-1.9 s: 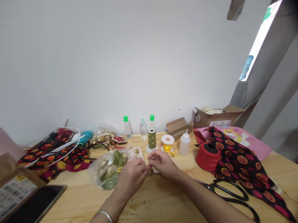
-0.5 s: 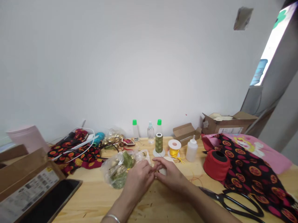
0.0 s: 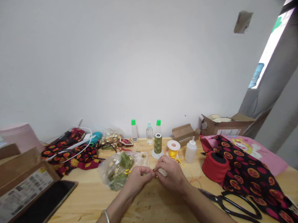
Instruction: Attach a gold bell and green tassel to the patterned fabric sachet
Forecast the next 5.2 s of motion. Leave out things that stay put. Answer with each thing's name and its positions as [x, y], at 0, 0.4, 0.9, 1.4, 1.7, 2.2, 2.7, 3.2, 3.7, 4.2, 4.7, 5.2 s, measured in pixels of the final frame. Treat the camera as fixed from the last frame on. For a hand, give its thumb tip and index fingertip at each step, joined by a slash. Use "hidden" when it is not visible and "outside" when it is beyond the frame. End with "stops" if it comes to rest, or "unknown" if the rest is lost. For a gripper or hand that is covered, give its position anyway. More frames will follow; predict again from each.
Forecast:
gold bell: [154, 173] [154, 173] [155, 174] [156, 175] [158, 178] [158, 178] [156, 177] [155, 176] [156, 179] [158, 181] [157, 180] [154, 179]
left hand: [156, 172]/[155, 180] [157, 170]/[154, 180] [157, 174]/[156, 178] [158, 174]/[158, 178] [159, 176]/[160, 176] [159, 175]/[160, 181] [157, 174]/[159, 178] [157, 174]/[159, 177] [158, 177]/[157, 184] [159, 175]/[159, 183] [156, 178]/[156, 185] [154, 175]/[157, 178]
right hand: [158, 170]/[155, 173] [158, 172]/[156, 175] [160, 174]/[157, 176] [160, 171]/[160, 175] [165, 170]/[166, 171] [166, 171]/[170, 171] [162, 181]/[158, 164] [163, 166]/[164, 172] [161, 169]/[161, 175] [160, 163]/[160, 171] [160, 165]/[160, 173] [158, 165]/[157, 173]

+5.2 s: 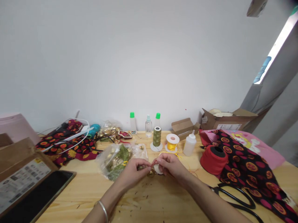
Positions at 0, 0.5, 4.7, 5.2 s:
gold bell: [152, 171] [150, 175] [146, 177] [164, 170]
patterned fabric sachet: [159, 168] [159, 168] [159, 168] [155, 151]
right hand: [156, 158]/[155, 165] [155, 161]/[155, 166] [176, 156]/[174, 158] [157, 123]/[155, 128]

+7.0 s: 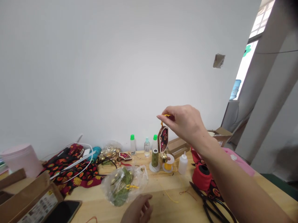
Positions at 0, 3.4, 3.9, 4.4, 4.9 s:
gold bell: [164, 157] [148, 205] [148, 205] hidden hidden

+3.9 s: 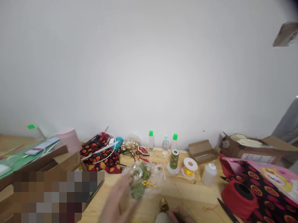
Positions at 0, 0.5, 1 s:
left hand: [130, 199]/[130, 180] [182, 216]/[186, 197] [188, 221]/[193, 211]

